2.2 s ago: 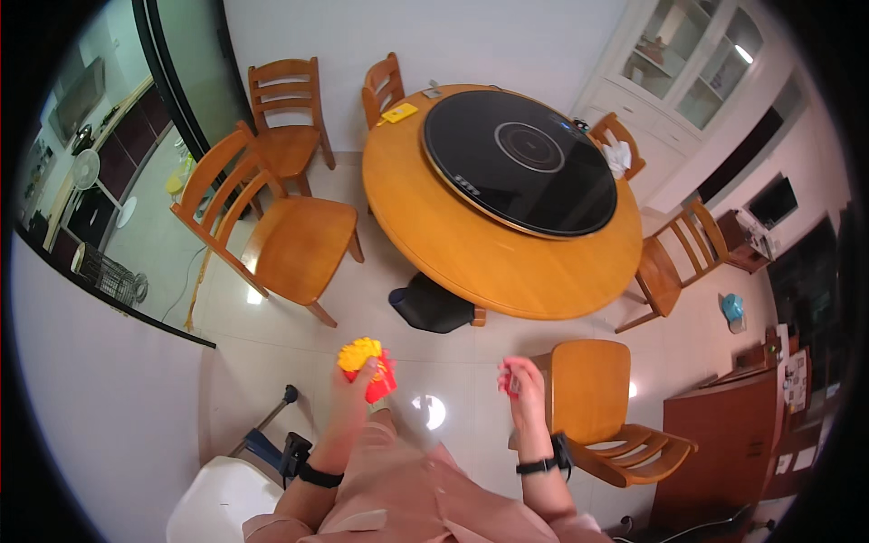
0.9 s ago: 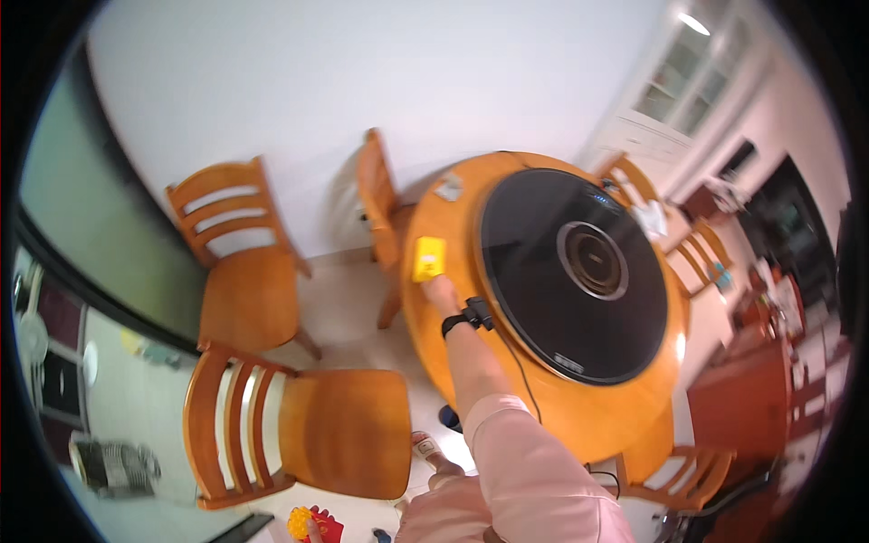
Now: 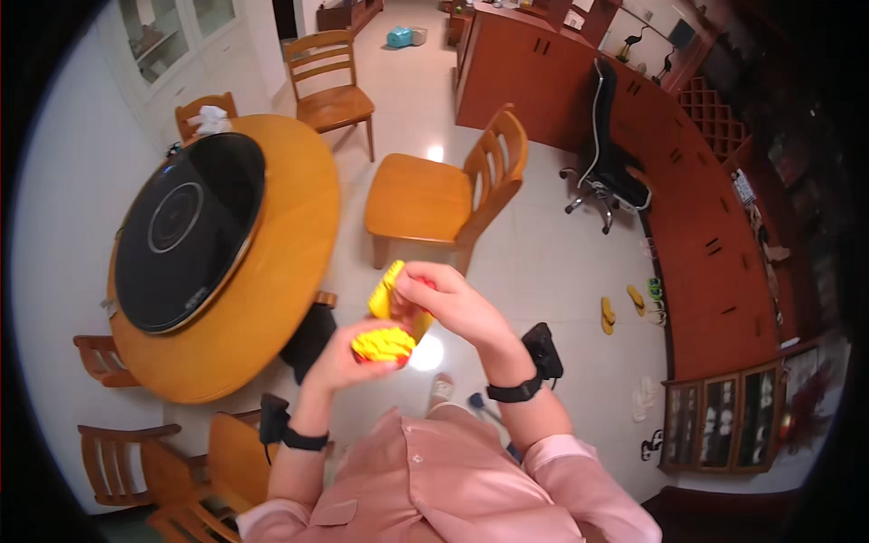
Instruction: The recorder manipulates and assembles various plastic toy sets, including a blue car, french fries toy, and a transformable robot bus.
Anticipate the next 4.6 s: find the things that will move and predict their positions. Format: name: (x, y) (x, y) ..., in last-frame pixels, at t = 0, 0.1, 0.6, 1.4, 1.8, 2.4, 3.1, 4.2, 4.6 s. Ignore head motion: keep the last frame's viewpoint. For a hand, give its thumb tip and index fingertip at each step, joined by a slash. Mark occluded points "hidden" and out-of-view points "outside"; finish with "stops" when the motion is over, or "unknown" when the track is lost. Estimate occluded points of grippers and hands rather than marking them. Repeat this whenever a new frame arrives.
red and yellow french fries toy: (383, 348) (448, 288) (565, 189) (562, 93) (516, 65) (426, 35) outside outside outside
yellow power bank: (399, 299) (494, 251) (611, 153) (577, 64) (521, 41) (434, 14) outside outside outside
small red die: (426, 284) (488, 230) (612, 177) (579, 90) (516, 59) (421, 24) hidden outside (487, 3)
left hand: (397, 368)/(403, 330) (464, 301)/(467, 271) (576, 194)/(575, 189) (567, 93)/(560, 89) (524, 65)/(513, 64) (429, 30)/(412, 35) outside outside outside
right hand: (400, 278)/(402, 300) (470, 228)/(467, 245) (597, 167)/(595, 162) (568, 88)/(565, 83) (509, 57)/(506, 61) (421, 21)/(416, 27) outside outside (493, 3)/(492, 5)

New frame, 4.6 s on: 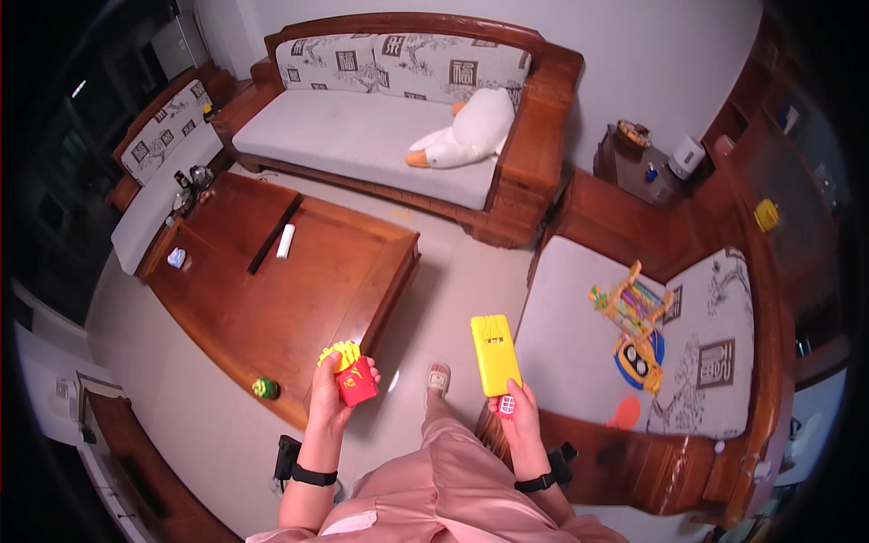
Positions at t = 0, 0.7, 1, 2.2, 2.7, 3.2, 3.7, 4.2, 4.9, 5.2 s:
red and yellow french fries toy: (350, 373) (395, 173) (381, 122) (251, 118) (217, 116) hidden hidden hidden (179, 119) (182, 103)
yellow power bank: (496, 354) (466, 179) (460, 128) (254, 114) (210, 124) (215, 126) (219, 128) (223, 129) (185, 112) (187, 98)
small red die: (506, 406) (485, 200) (477, 141) (277, 106) hidden hidden hidden (235, 169) (202, 92) (203, 78)
white charging cable: hidden hidden hidden hidden (234, 171) (234, 171) (234, 171) (224, 166) (197, 100) (200, 88)
left hand: (334, 349)/(354, 350) (389, 158)/(402, 165) (364, 114)/(385, 116) (238, 121)/(245, 119) (213, 114)/(215, 126) (233, 147)/(235, 154) (240, 169)/(243, 175) (218, 138)/(219, 145) (171, 124)/(177, 117) (173, 107)/(183, 103)
right hand: (511, 379)/(501, 376) (479, 184)/(475, 189) (471, 130)/(468, 135) (267, 109)/(267, 114) (239, 156)/(239, 158) (275, 183)/(279, 177) (277, 183)/(280, 181) (233, 170)/(232, 171) (197, 95)/(196, 99) (197, 83)/(196, 87)

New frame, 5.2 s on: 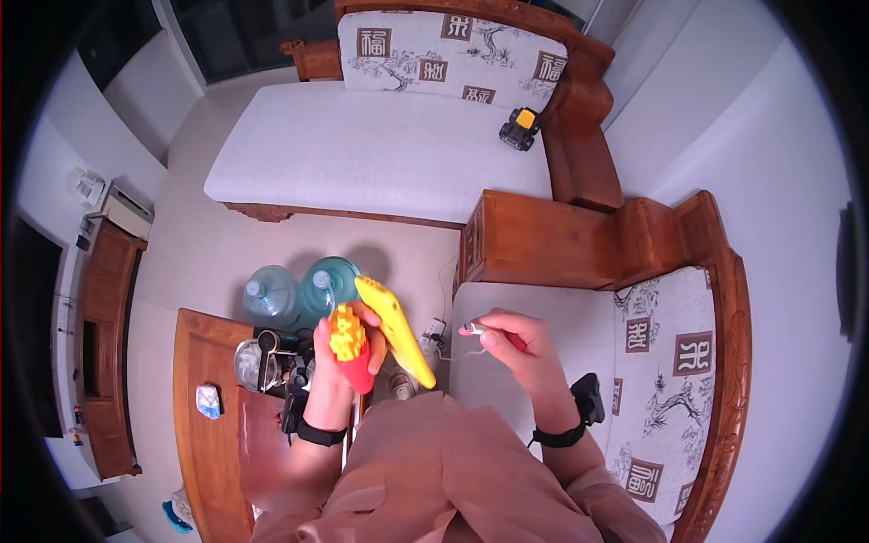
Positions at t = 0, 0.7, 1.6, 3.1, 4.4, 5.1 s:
red and yellow french fries toy: (350, 348) (327, 384) (330, 387) (376, 386) (359, 394) (354, 382)
yellow power bank: (395, 331) (372, 368) (371, 371) (404, 353) (434, 314) (440, 304)
small red die: (516, 341) (499, 363) (439, 382) hidden (516, 303) (504, 321)
white charging cable: (474, 330) (443, 364) (422, 378) (445, 335) (492, 325) (497, 336)
left hand: (311, 320)/(373, 318) (290, 368)/(352, 371) (305, 330)/(374, 300) (374, 365)/(388, 347) (354, 373)/(384, 358) (327, 352)/(377, 338)
right hand: (480, 336)/(465, 328) (453, 370)/(445, 363) (405, 396)/(401, 386) (446, 336)/(451, 338) (485, 292)/(479, 294) (485, 310)/(485, 298)

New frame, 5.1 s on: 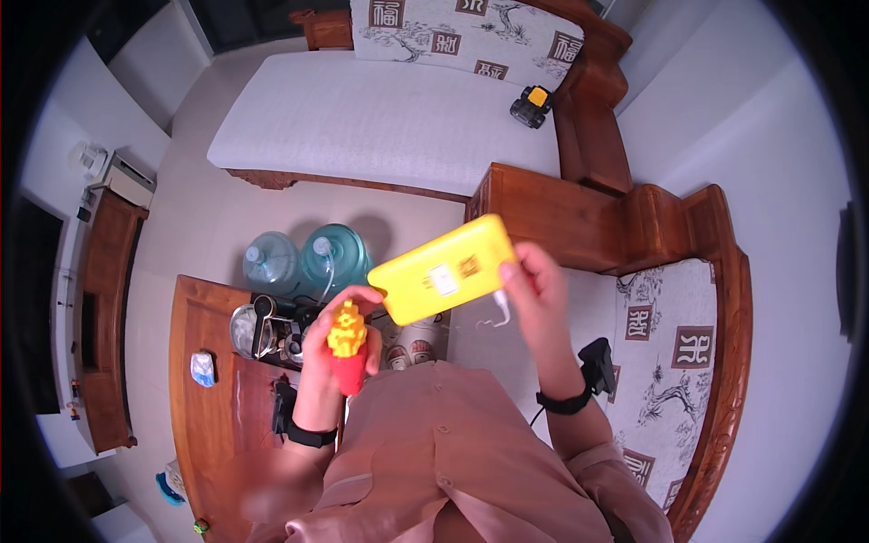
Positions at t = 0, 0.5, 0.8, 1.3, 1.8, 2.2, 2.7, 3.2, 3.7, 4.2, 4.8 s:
red and yellow french fries toy: (348, 346) (378, 380) (389, 373) (368, 369) (335, 362) (337, 234) (341, 170) (298, 210) (327, 207) (230, 207) (123, 185)
yellow power bank: (443, 269) (472, 284) (476, 284) (535, 235) (543, 213) stops
small red die: (508, 292) (499, 303) (502, 304) (553, 266) (544, 256) (479, 220) (411, 139) (285, 135) hidden hidden hidden
white charging cable: (501, 307) (461, 337) (465, 335) (548, 258) (524, 258) hidden hidden hidden hidden hidden hidden
pale blue empty water jug: (270, 262) (270, 262) (270, 262) (270, 262) (270, 262) (270, 262) (270, 262) (270, 262) (269, 264) (205, 206) (147, 111)
left hand: (321, 313)/(374, 301) (347, 363)/(432, 331) (363, 357)/(441, 326) outside/(383, 498) (393, 399)/(444, 339) (311, 210)/(328, 208) (337, 157)/(336, 165) (283, 211)/(286, 216) (316, 220)/(325, 222) (217, 218)/(225, 222) (116, 182)/(122, 186)
right hand: (490, 278)/(491, 266) (497, 265)/(471, 269) (494, 264)/(469, 266) (558, 240)/(553, 241) (550, 238)/(543, 242) (469, 202)/(463, 199) (399, 134)/(395, 137) (281, 141)/(278, 143) (279, 264)/(271, 276) (211, 200)/(197, 203) (152, 115)/(152, 103)

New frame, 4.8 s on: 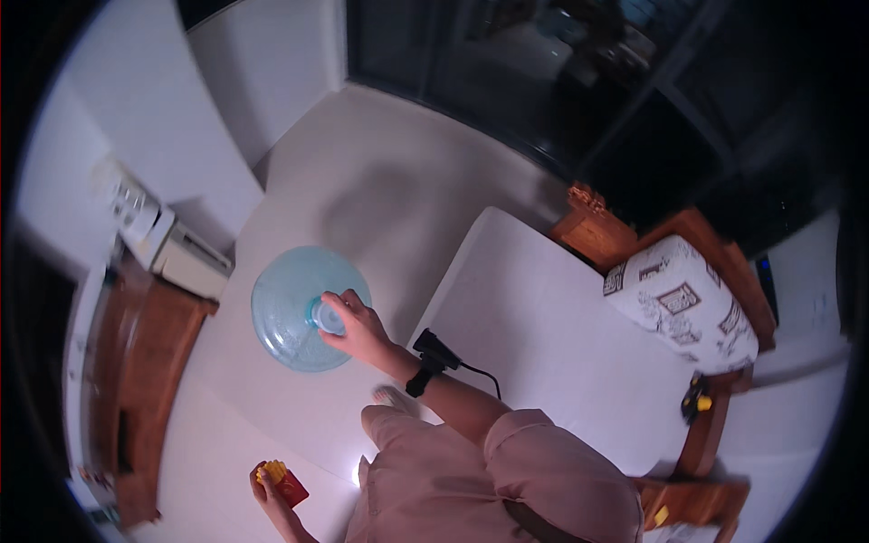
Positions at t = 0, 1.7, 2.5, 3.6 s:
red and yellow french fries toy: (281, 483) (506, 87) (553, 105) (435, 214)
pale blue empty water jug: (310, 308) (567, 216) (585, 213) hidden
left hand: (257, 470)/(265, 465) (507, 85)/(504, 90) (554, 106)/(555, 112) (432, 222)/(433, 231)
right hand: (326, 331)/(325, 298) (562, 214)/(574, 226) (575, 204)/(573, 212) (441, 202)/(429, 228)

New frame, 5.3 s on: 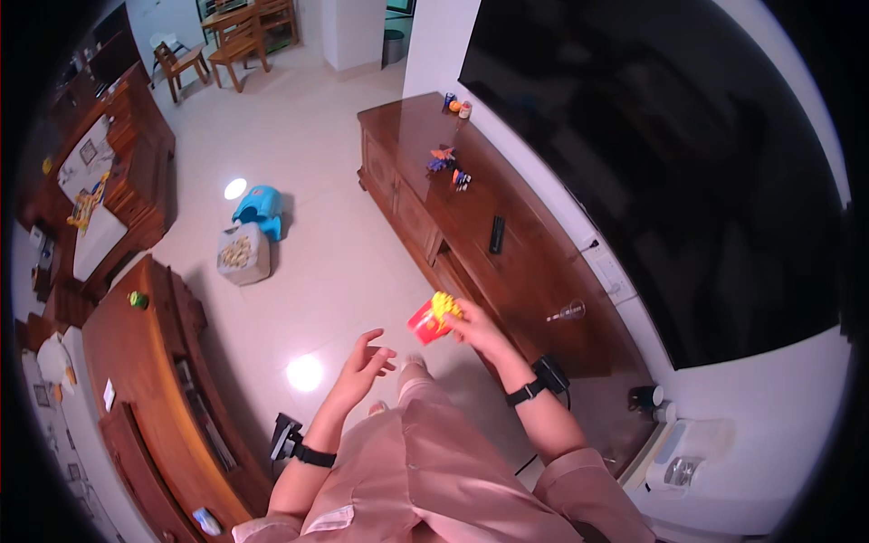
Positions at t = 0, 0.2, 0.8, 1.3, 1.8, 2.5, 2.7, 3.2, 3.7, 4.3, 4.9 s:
red and yellow french fries toy: (434, 318) (472, 198) (470, 119) (469, 107) stops
small red die: hidden hidden hidden hidden hidden (385, 98) (387, 71) (390, 64) (395, 56) (406, 45) hidden
blue-purple and orange transforming toy car: (443, 162) (443, 162) (443, 162) (443, 162) (443, 162) (370, 97) (356, 86) (366, 75) (372, 65) (367, 63) (375, 64)
left hand: (387, 349)/(385, 334) (350, 292)/(353, 287) (331, 204)/(334, 209) (322, 169)/(324, 175) (346, 141)/(349, 147) (371, 89)/(359, 95) (338, 75)/(340, 81) (337, 67)/(341, 75) (371, 58)/(364, 59) (356, 52)/(368, 59) (362, 57)/(374, 65)
right hand: (443, 316)/(442, 312) (478, 211)/(481, 211) (477, 142)/(487, 141) (481, 138)/(495, 139) (442, 182)/(462, 187) (379, 93)/(373, 95) (369, 66)/(361, 79) (373, 57)/(367, 66) (380, 54)/(384, 52) (392, 45)/(392, 42) (392, 46)/(391, 49)

